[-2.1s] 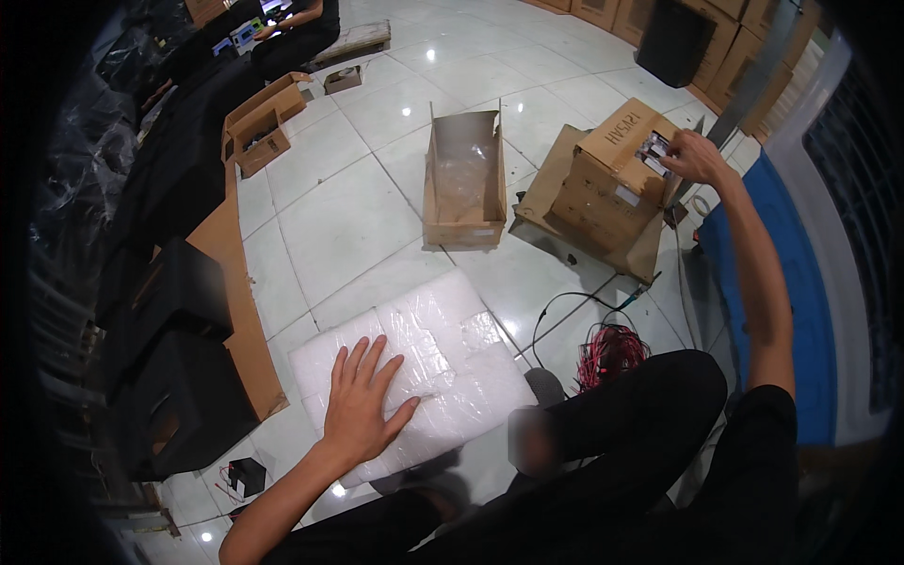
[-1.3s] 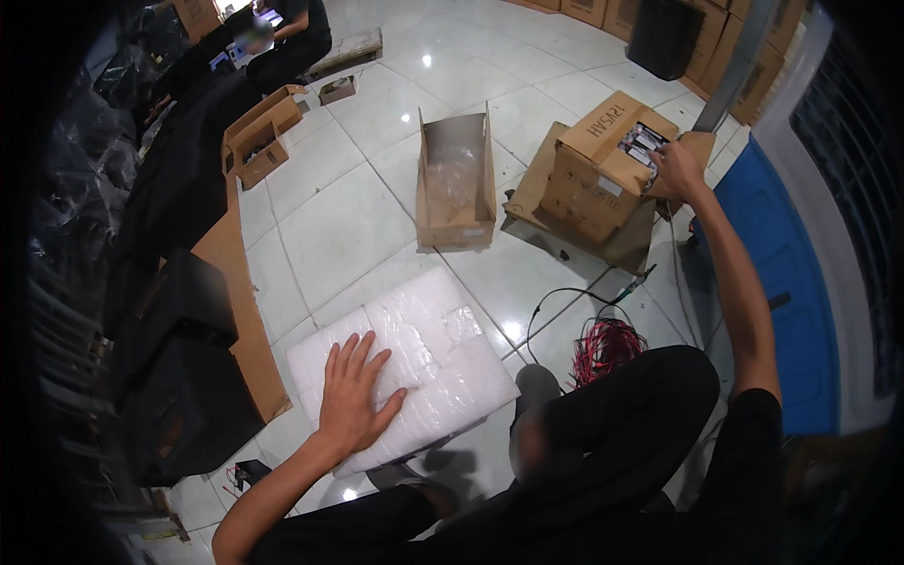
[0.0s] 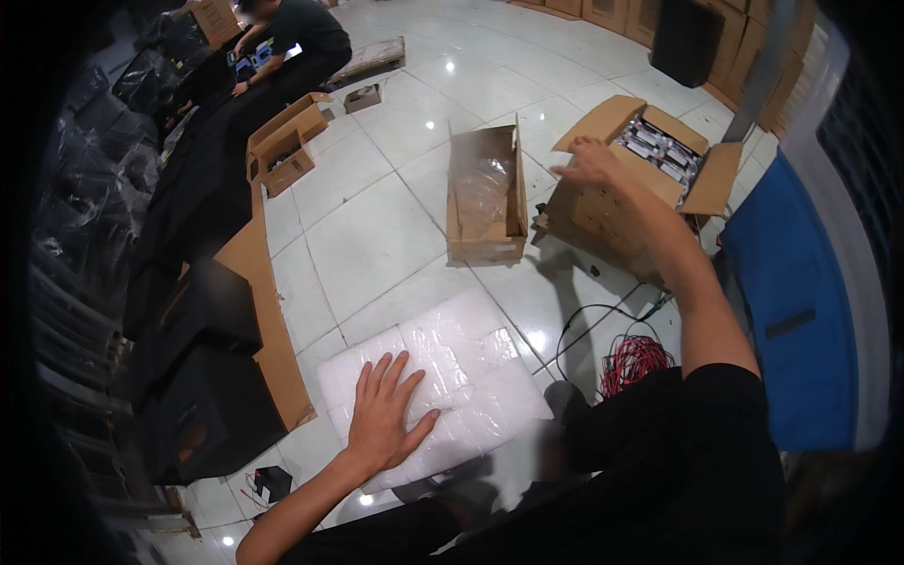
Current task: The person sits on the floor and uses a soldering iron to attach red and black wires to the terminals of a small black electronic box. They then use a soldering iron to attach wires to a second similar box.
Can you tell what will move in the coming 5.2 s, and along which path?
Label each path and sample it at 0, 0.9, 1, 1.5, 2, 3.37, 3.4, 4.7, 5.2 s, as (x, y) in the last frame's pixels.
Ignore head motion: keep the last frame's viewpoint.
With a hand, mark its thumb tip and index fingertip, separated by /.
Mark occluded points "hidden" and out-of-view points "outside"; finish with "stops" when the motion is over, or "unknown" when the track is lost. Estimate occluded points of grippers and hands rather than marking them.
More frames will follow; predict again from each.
cardboard battery carton: (629, 191) (645, 175) (639, 183) stops
right hand: (553, 165)/(569, 148) (619, 236)/(627, 215) (614, 221)/(626, 213) (622, 157)/(625, 151) (630, 141)/(634, 142) (645, 167)/(648, 159) (644, 167)/(647, 159) (628, 172)/(632, 169) (629, 169)/(643, 161)

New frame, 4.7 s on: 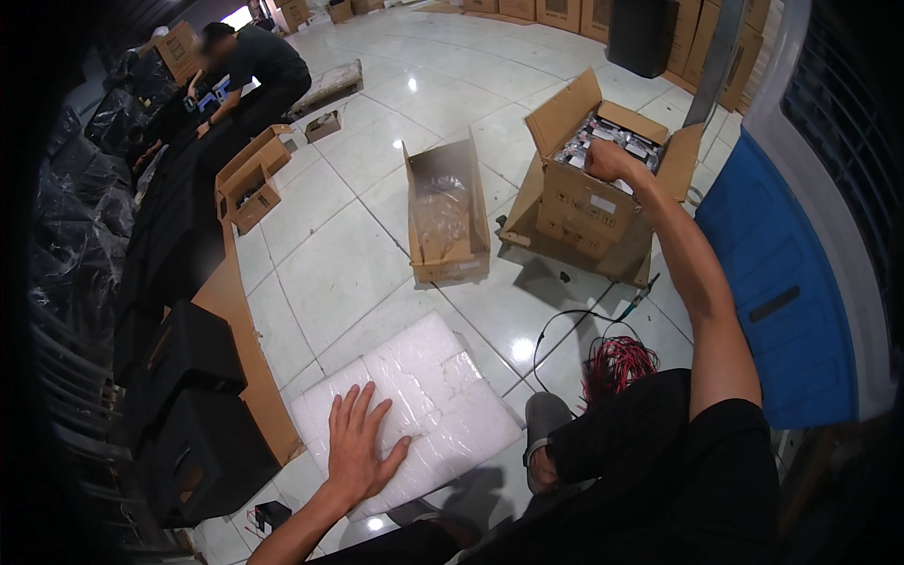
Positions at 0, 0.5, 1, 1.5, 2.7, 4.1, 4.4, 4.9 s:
black battery: hidden hidden hidden hidden (580, 135) (376, 463) (392, 459) (395, 443)
clear plastic bag: hidden hidden hidden hidden (583, 133) (366, 471) (379, 464) (390, 451)
right hand: (587, 173)/(592, 169) (588, 169)/(602, 159) (593, 143)/(602, 146) (590, 178)/(607, 175) (610, 107)/(611, 128) (393, 458)/(368, 453) (392, 454)/(374, 464) (358, 428)/(346, 433)

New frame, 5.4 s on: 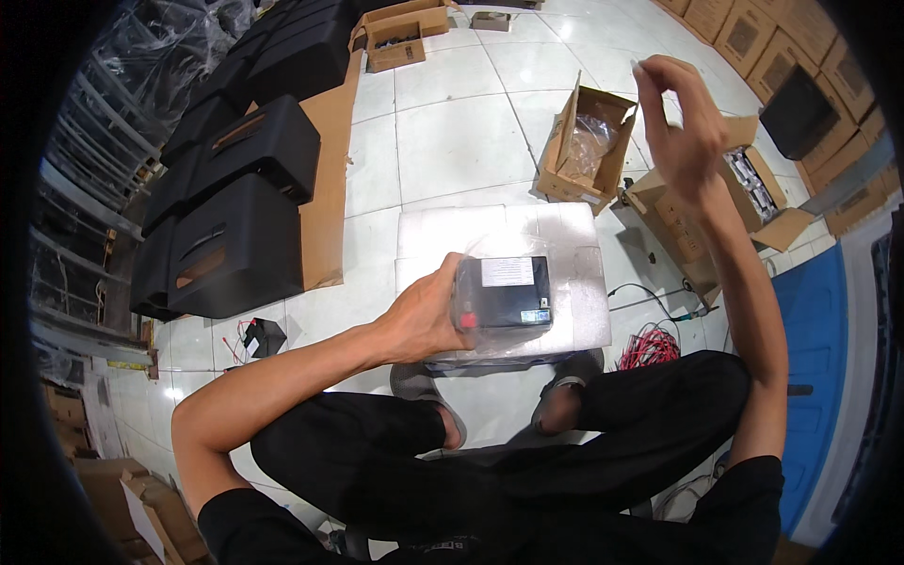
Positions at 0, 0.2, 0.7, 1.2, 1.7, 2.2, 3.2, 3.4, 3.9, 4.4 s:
black battery: (504, 295) (503, 294) (507, 291) (515, 290) (507, 290) (509, 292) (554, 249) (580, 229) (543, 269) (543, 269)
clear plastic bag: (497, 299) (499, 298) (508, 293) (519, 308) (515, 309) (511, 331) (483, 287) (428, 199) (484, 185) (602, 67)
left hand: (476, 341)/(466, 273) (476, 342)/(465, 269) (483, 344)/(473, 267) (479, 343)/(474, 263) (496, 352)/(474, 220) (480, 347)/(473, 257) (462, 293)/(464, 266) (411, 222)/(404, 223) (478, 230)/(472, 214) (450, 233)/(457, 212)
right hand: (642, 83)/(647, 70) (624, 127)/(638, 113) (534, 303)/(507, 184) (537, 344)/(527, 262) (542, 362)/(537, 222) (527, 345)/(526, 265) (568, 273)/(580, 200) (586, 247)/(605, 212) (516, 268)/(523, 153) (611, 70)/(610, 64)

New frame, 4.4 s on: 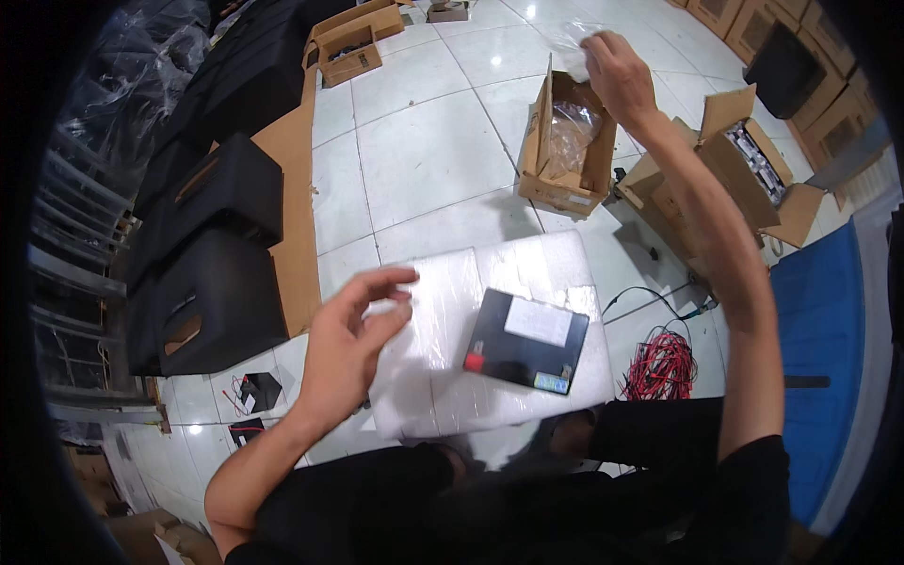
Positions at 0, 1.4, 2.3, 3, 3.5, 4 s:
black battery: (525, 340) (521, 348) (509, 333) (520, 358) stops
clear plastic bag: (576, 49) (571, 140) stops
left hand: (406, 311)/(414, 277) (521, 404)/(473, 314) (493, 368)/(462, 277) (470, 321)/(479, 312) (457, 353)/(462, 315) (448, 330)/(457, 312)
right hand: (587, 52)/(585, 45) (581, 356)/(483, 285) (499, 367)/(562, 282) (555, 310)/(545, 302) (595, 334)/(566, 289) (678, 336)/(668, 334)

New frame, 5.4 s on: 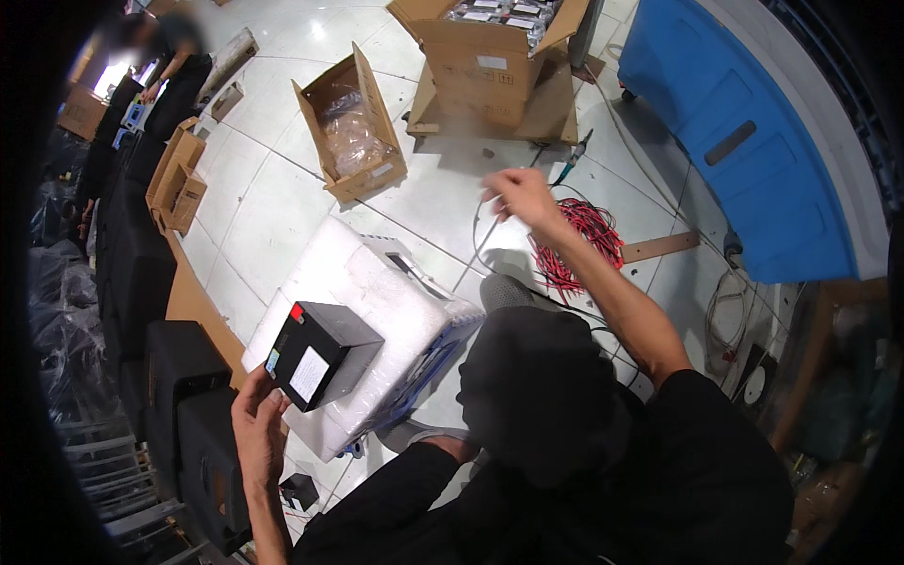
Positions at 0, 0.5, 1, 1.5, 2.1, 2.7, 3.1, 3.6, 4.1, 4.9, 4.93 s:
red and black wire lead: hidden hidden (623, 218) (724, 186) (343, 414) (322, 518) (328, 448) (327, 418) (373, 407) (407, 455) (411, 457)
left hand: (274, 389)/(272, 364) (259, 383)/(266, 372) (258, 391)/(264, 376) (247, 396)/(254, 378) (251, 431)/(248, 335) (235, 416)/(286, 439) (276, 395)/(325, 429) (284, 384)/(346, 393) (378, 422)/(383, 395) (345, 404)/(366, 409) (335, 403)/(357, 407)
right hand: (489, 183)/(483, 192) (621, 232)/(617, 224) (643, 223)/(637, 220) (734, 163)/(732, 154) (128, 174)/(205, 161) (454, 498)/(483, 486) (322, 413)/(335, 408) (306, 353)/(322, 362) (319, 340)/(343, 347) (285, 260)/(298, 266) (292, 270)/(308, 274)

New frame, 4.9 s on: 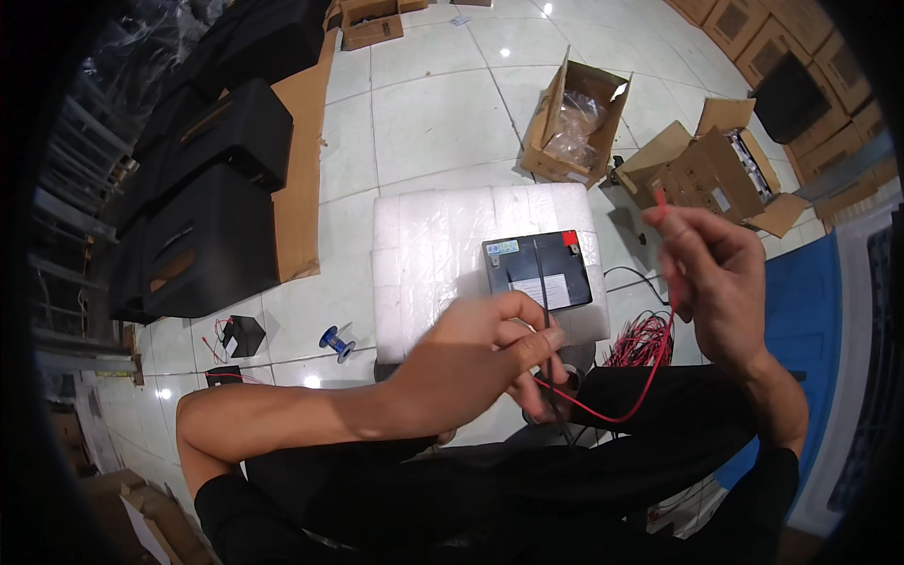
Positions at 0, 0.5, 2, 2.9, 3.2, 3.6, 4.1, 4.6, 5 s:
red and black wire lead: (607, 418) (573, 437) (533, 434) (528, 430) (520, 434) (518, 431) (522, 403) (523, 401) (527, 361)
left hand: (562, 330)/(549, 345) (512, 316)/(505, 333) (508, 311)/(506, 345) (533, 302)/(539, 342) (554, 326)/(553, 359) (552, 323)/(556, 352) (531, 329)/(512, 352) (507, 252)/(493, 258) (499, 256)/(500, 263)
right hand: (664, 222)/(643, 228) (597, 257)/(602, 278) (599, 209)/(615, 238) (557, 297)/(524, 275) (553, 279)/(532, 270) (551, 270)/(533, 258) (557, 288)/(526, 274) (553, 316)/(529, 284) (587, 217)/(589, 206)

